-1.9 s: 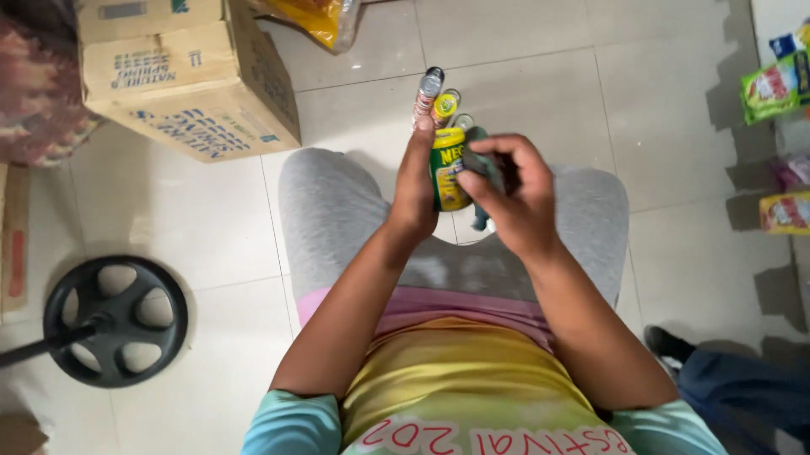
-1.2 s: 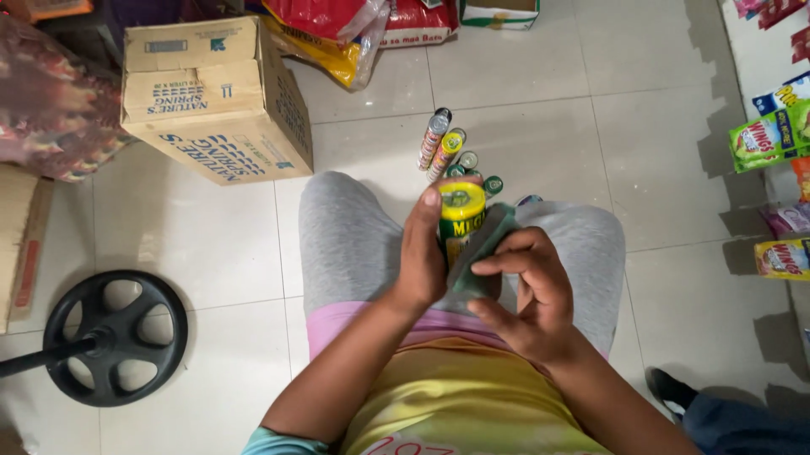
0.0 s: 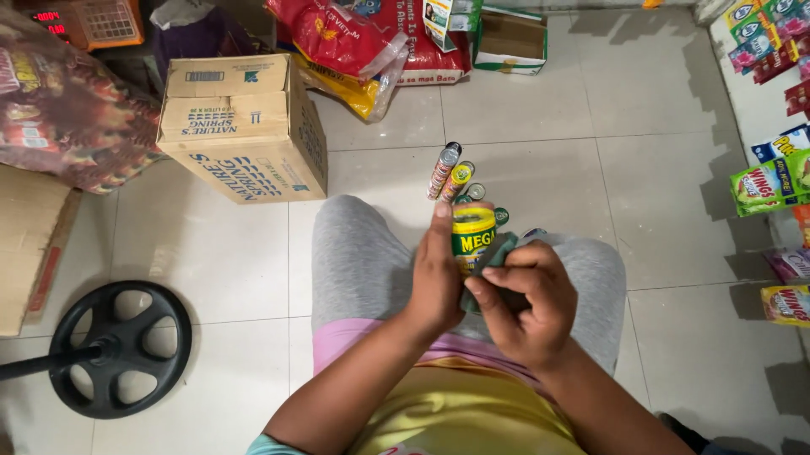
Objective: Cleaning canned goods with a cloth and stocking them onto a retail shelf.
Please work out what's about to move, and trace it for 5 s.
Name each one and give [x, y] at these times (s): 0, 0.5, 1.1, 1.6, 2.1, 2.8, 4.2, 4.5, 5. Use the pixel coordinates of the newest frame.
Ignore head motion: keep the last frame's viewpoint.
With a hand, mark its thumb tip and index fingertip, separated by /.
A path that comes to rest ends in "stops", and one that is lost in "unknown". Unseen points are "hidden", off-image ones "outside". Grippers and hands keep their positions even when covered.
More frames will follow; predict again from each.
green and yellow Mega sardines can: [473, 241] [467, 241] [473, 255] [453, 256] [469, 276] [478, 277] [480, 260] [464, 227] [460, 224]
green and grey cloth: [494, 268] [494, 277] [500, 266] [482, 268] [494, 254] [499, 235] [510, 248] [485, 254] [480, 253]
left hand: [435, 206]/[482, 208] [430, 205]/[476, 211] [438, 221]/[489, 230] [419, 205]/[463, 217] [448, 219]/[483, 236] [453, 218]/[479, 227] [463, 207]/[493, 219] [431, 178]/[469, 192] [426, 178]/[464, 192]
right hand: [472, 277]/[497, 269] [468, 280]/[487, 268] [470, 271]/[487, 260] [464, 298]/[497, 264] [474, 276]/[499, 250] [474, 256]/[531, 210] [481, 259]/[500, 237] [464, 266]/[485, 245] [458, 263]/[477, 244]

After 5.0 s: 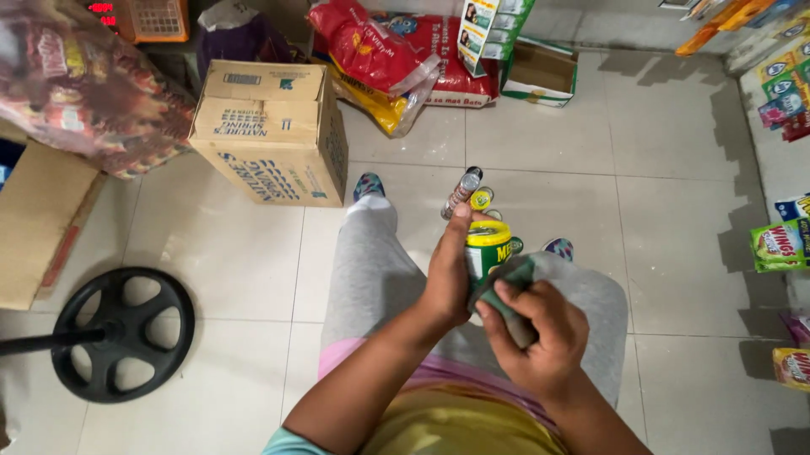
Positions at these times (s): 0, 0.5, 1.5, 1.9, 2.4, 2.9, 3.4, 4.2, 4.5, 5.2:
green and yellow Mega sardines can: [486, 259] [487, 260] [496, 272] [481, 269] [490, 271] [500, 305] [508, 310] [501, 312] [477, 262] [490, 322]
green and grey cloth: [509, 296] [507, 303] [518, 296] [507, 315] [514, 306] [544, 288] [547, 288] [529, 274] [500, 278] [523, 349]
left hand: [456, 210]/[493, 228] [451, 204]/[497, 228] [469, 232]/[507, 247] [446, 214]/[497, 233] [459, 224]/[501, 244] [493, 246]/[513, 270] [491, 244]/[521, 275] [492, 236]/[536, 247] [451, 201]/[489, 220] [484, 259]/[514, 291]
right hand: [485, 302]/[507, 287] [481, 312]/[503, 297] [493, 297]/[514, 280] [481, 320]/[501, 304] [489, 311]/[507, 299] [516, 297]/[542, 283] [516, 295]/[540, 280] [509, 286]/[547, 220] [499, 311]/[515, 265] [494, 360]/[508, 318]

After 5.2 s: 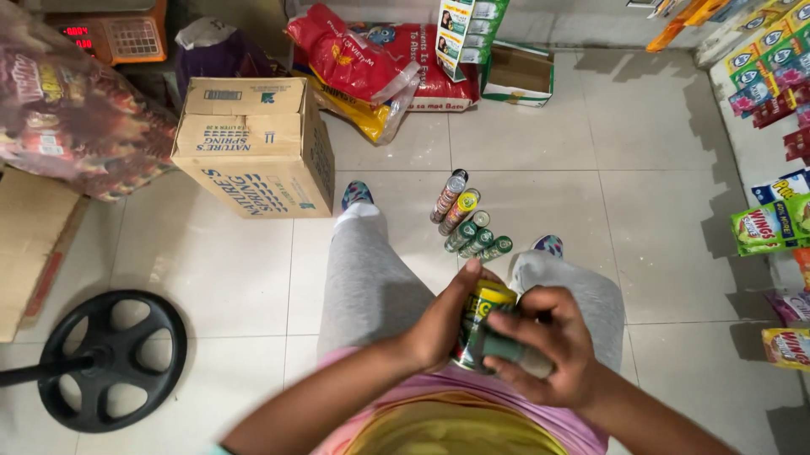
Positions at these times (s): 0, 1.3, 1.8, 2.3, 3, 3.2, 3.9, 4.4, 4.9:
green and yellow Mega sardines can: [481, 325] [478, 279] [469, 269] [464, 264] [465, 270] [483, 279] [502, 306] [504, 312] [497, 303]
green and grey cloth: [513, 349] [520, 302] [511, 286] [508, 287] [491, 317] [518, 298] [540, 285] [539, 280] [533, 296]
left hand: [470, 263]/[503, 292] [493, 272]/[495, 243] [487, 264]/[481, 234] [487, 261]/[476, 229] [445, 242]/[467, 230] [462, 253]/[484, 242] [489, 261]/[504, 259] [471, 262]/[508, 264] [468, 262]/[499, 262]
right hand: [485, 362]/[496, 319] [488, 304]/[518, 266] unknown

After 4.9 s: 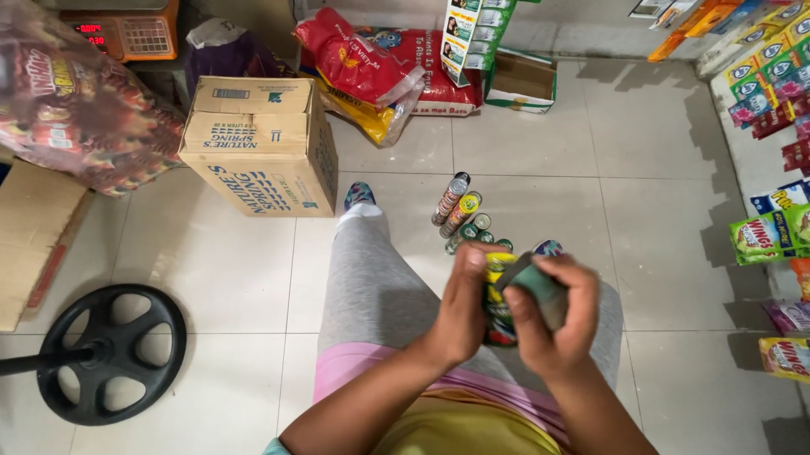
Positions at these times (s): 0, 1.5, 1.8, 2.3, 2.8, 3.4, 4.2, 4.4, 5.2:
green and yellow Mega sardines can: [499, 296] [483, 276] [482, 277] [488, 297] [499, 313] [493, 315] [479, 272] [502, 317] [493, 292]
green and grey cloth: [534, 288] [502, 315] [501, 312] [528, 295] [543, 279] [537, 296] [497, 326] [540, 291] [517, 309]
left hand: [471, 254]/[501, 256] [454, 240]/[492, 254] [454, 237]/[488, 254] [472, 249]/[502, 259] [488, 259]/[509, 269] [484, 260]/[504, 272] [456, 232]/[484, 242] [490, 263]/[509, 272] [479, 252]/[500, 258]
right hand: [509, 299]/[540, 268] [470, 321]/[501, 298] [478, 312]/[512, 291] [501, 299]/[537, 274] [517, 286]/[546, 261] [508, 303]/[543, 278] [468, 332]/[495, 309] [507, 302]/[536, 279] [499, 309]/[530, 283]

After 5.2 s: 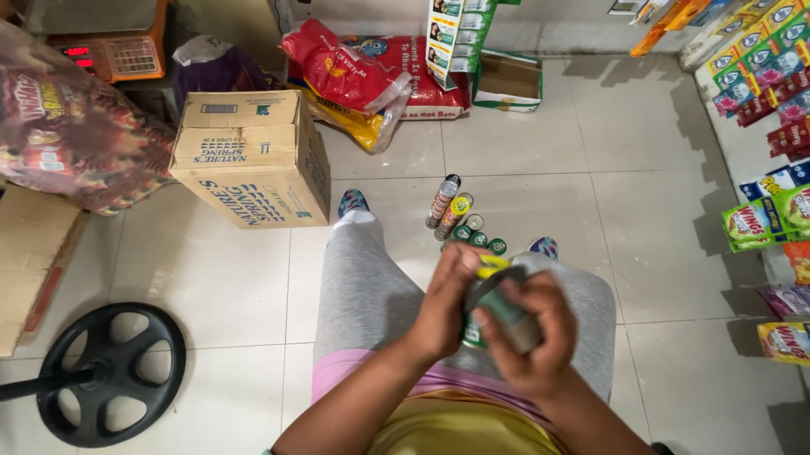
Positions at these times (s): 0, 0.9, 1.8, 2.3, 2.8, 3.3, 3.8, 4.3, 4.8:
green and yellow Mega sardines can: [481, 293] [471, 285] [469, 284] [497, 316] [477, 297] [466, 272] [458, 273] [471, 281] [478, 311]
green and grey cloth: [502, 308] [491, 314] [485, 333] [527, 289] [503, 305] [490, 322] [479, 331] [485, 318] [512, 295]
left hand: [465, 255]/[486, 259] [444, 242]/[487, 257] [443, 233]/[478, 254] [474, 255]/[513, 277] [456, 242]/[500, 264] [428, 231]/[474, 241] [418, 226]/[464, 241] [444, 235]/[481, 253] [464, 251]/[494, 265]
right hand: [485, 309]/[514, 282] [463, 325]/[487, 298] [464, 338]/[488, 312] [495, 293]/[521, 272] [474, 314]/[497, 289] [463, 329]/[484, 303] [452, 339]/[474, 312] [471, 317]/[493, 296] [487, 300]/[510, 274]

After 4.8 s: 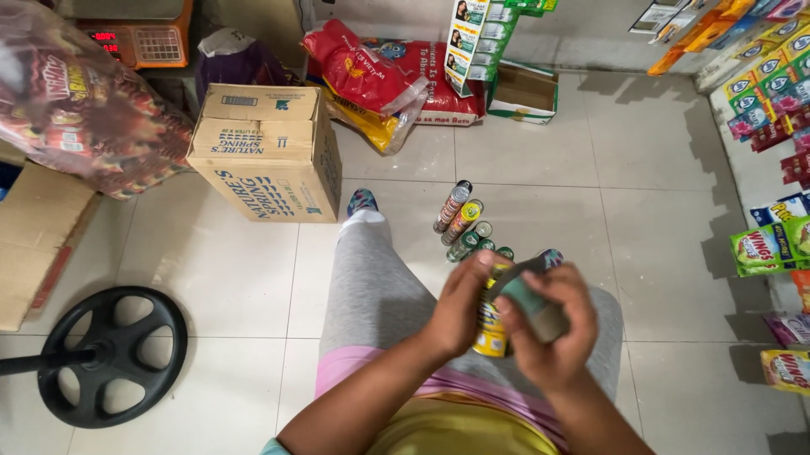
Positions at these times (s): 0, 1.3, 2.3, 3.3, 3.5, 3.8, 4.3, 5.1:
green and yellow Mega sardines can: [491, 316] [488, 284] [507, 307] [515, 300] [507, 320] [509, 330] [523, 299] [506, 309]
green and grey cloth: [530, 301] [493, 338] [555, 303] [542, 321] [553, 321] [570, 329] [555, 323] [550, 295]
left hand: [482, 255]/[509, 271] [455, 233]/[496, 253] [490, 266]/[520, 259] [502, 287]/[529, 253] [494, 280]/[536, 268] [500, 292]/[546, 282] [517, 287]/[528, 256] [496, 263]/[513, 265]
right hand: [504, 304]/[529, 280] [469, 346]/[488, 323] [523, 303]/[552, 285] [516, 310]/[540, 285] [520, 318]/[543, 288] [539, 345]/[543, 304] [526, 314]/[547, 291] [537, 300]/[579, 264]

